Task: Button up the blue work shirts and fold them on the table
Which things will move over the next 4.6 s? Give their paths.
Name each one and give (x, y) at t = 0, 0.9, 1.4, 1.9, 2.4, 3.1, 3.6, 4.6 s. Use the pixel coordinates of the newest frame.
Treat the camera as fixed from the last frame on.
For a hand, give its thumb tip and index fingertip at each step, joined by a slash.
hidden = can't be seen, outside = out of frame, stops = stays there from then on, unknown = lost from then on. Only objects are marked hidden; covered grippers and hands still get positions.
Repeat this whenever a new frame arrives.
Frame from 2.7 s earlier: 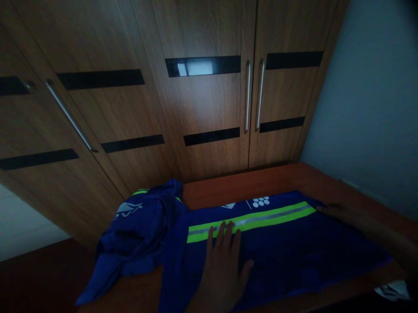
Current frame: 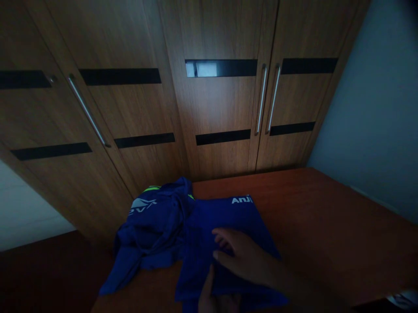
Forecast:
blue work shirt with reflective stripe: (225, 242) (230, 251) (232, 251) (232, 246) (249, 245) (272, 235) (269, 204) (273, 195)
right hand: (218, 256)/(212, 233) (297, 284)/(282, 250) (276, 257)/(267, 227) (244, 248)/(242, 226) (263, 251)/(258, 227) (283, 229)/(278, 210) (278, 200)/(275, 189) (265, 207)/(265, 195)

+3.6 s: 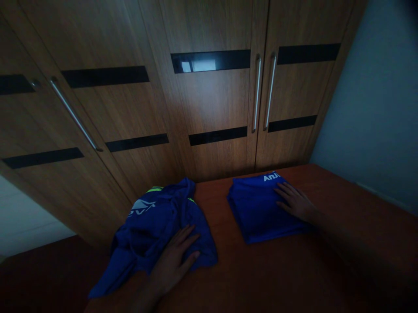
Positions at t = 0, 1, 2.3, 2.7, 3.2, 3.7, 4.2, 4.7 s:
blue work shirt with reflective stripe: (268, 207) (271, 197) (297, 190) stops
blue work shirt with reflective stripe: (160, 230) (160, 230) (160, 230) (160, 230) (160, 230) (167, 234) (204, 248) (218, 250)
left hand: (196, 253)/(201, 235) (265, 239)/(257, 217) (285, 230)/(278, 212) (284, 229)/(272, 209) (266, 238)/(263, 219) (157, 217)/(146, 207) (190, 227)/(184, 218) (171, 223)/(177, 219)
right hand: (278, 202)/(275, 190) (264, 209)/(264, 196) (292, 201)/(288, 189) (275, 209)/(273, 196) (276, 208)/(274, 195) (275, 207)/(276, 197) (239, 230)/(237, 213) (265, 215)/(258, 209)

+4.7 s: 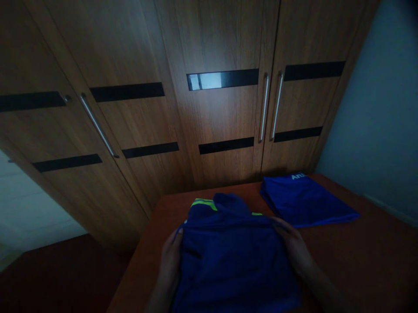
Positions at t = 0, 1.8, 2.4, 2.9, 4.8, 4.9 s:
blue work shirt with reflective stripe: (230, 256) (236, 248) (237, 239) (229, 241) (204, 244) (199, 248)
left hand: (186, 229)/(191, 225) (178, 254)/(181, 250) (179, 256)/(181, 259) (143, 254)/(145, 256) (191, 224)/(194, 218) (184, 226)/(187, 220)
right hand: (273, 225)/(266, 219) (188, 296)/(183, 274) (274, 216)/(270, 212) (261, 218)/(258, 220) (207, 289)/(197, 286) (223, 266)/(210, 260)

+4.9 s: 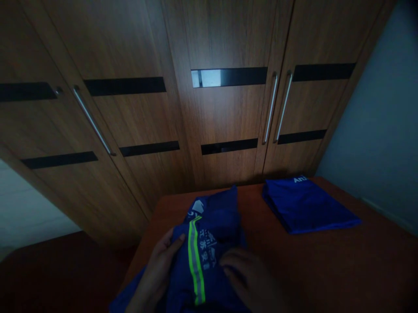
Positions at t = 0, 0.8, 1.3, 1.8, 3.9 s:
blue work shirt with reflective stripe: (204, 256) (214, 256) (207, 265) (196, 261) (252, 194)
left hand: (189, 234)/(190, 226) (195, 220)/(197, 210) (217, 234)/(216, 200) (164, 238)/(165, 232) (82, 34)/(98, 15)
right hand: (230, 278)/(216, 271) (271, 205)/(275, 217) (215, 211)/(211, 187) (243, 222)/(243, 214) outside

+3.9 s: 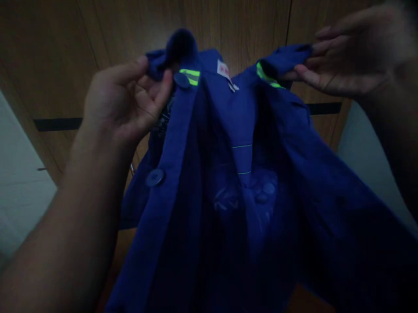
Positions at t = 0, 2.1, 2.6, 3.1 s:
blue work shirt with reflective stripe: (238, 191) (213, 249) (212, 253) (213, 249)
right hand: (318, 46)/(295, 60) (238, 283)/(234, 264) (208, 215)/(204, 214) (214, 219)/(212, 209)

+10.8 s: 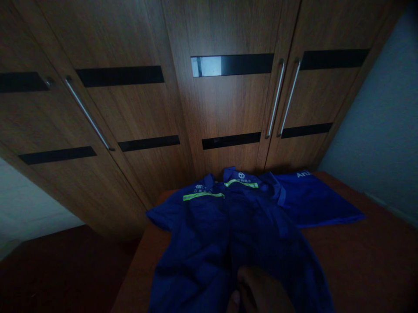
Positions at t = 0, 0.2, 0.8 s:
right hand: (246, 290)/(238, 289) (241, 285)/(238, 291) (239, 281)/(245, 288)

